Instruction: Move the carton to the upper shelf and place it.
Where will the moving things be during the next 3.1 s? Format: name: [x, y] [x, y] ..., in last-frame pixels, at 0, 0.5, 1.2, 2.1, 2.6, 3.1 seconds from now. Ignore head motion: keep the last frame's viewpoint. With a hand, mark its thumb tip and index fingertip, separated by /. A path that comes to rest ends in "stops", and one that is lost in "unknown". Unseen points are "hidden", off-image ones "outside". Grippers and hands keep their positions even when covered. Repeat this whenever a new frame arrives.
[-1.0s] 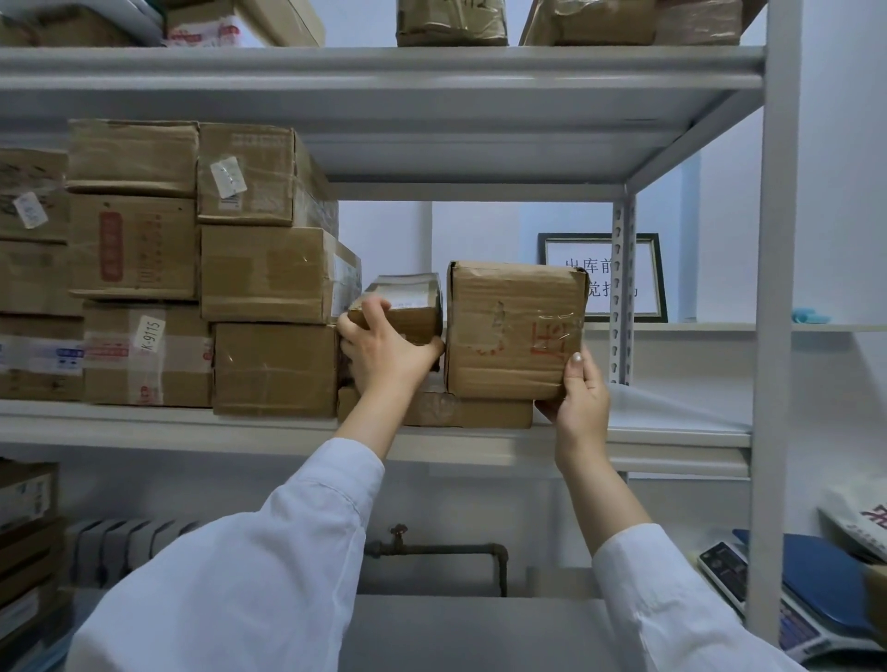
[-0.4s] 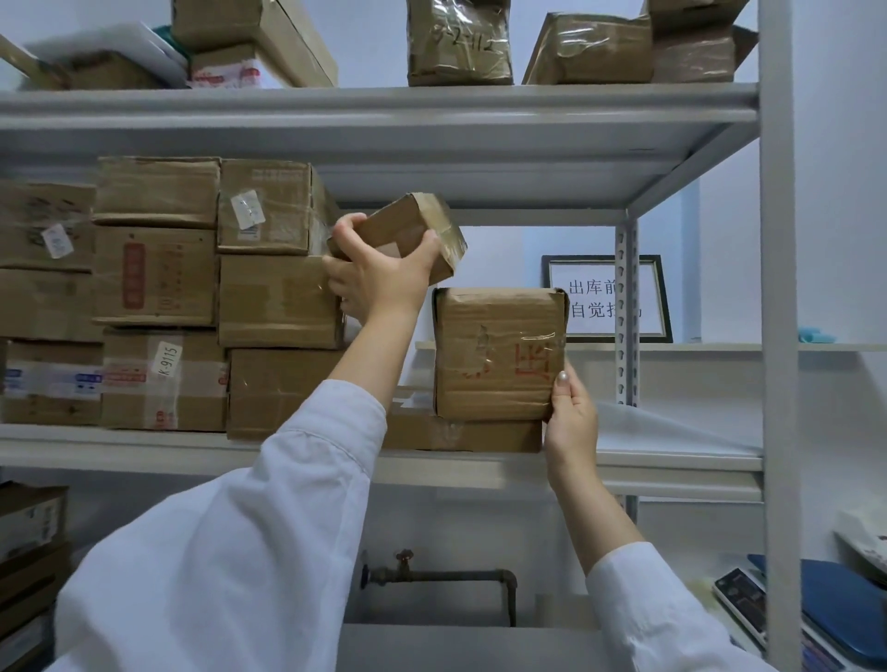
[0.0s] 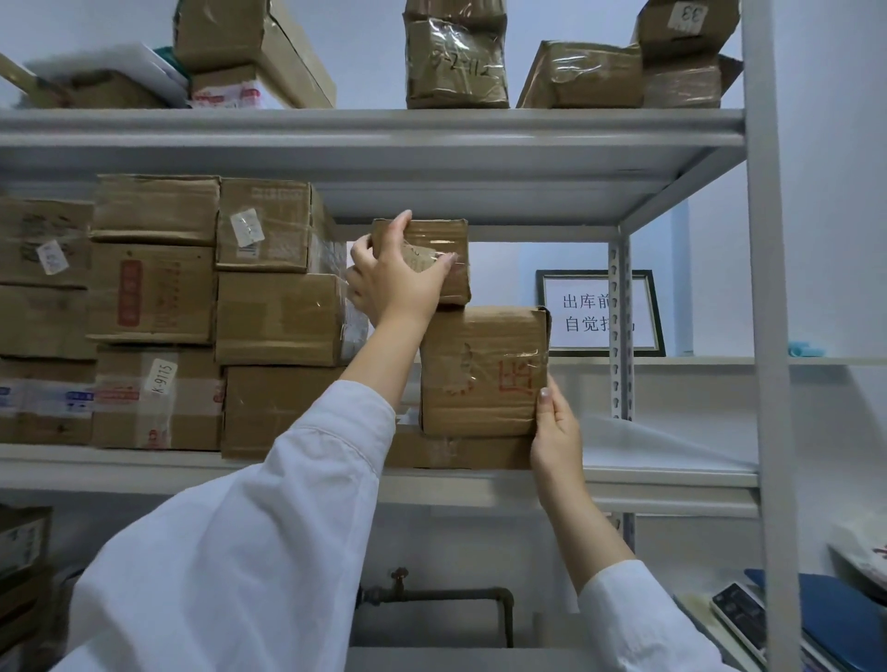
small taped carton with white label: [423, 262] [414, 268] [396, 266] stops
larger carton with red stamp: [484, 371] [434, 373] [414, 372] [412, 371] [414, 371] [419, 368]
left hand: [450, 248]/[404, 208] [415, 264]/[375, 216] [395, 343]/[356, 303] [389, 307]/[351, 272] [384, 344]/[357, 312] [384, 411]/[351, 398]
right hand: [546, 387]/[537, 365] [491, 388]/[486, 363] [444, 370]/[474, 339] [426, 311]/[438, 280] [444, 349]/[485, 309] [432, 400]/[474, 355]

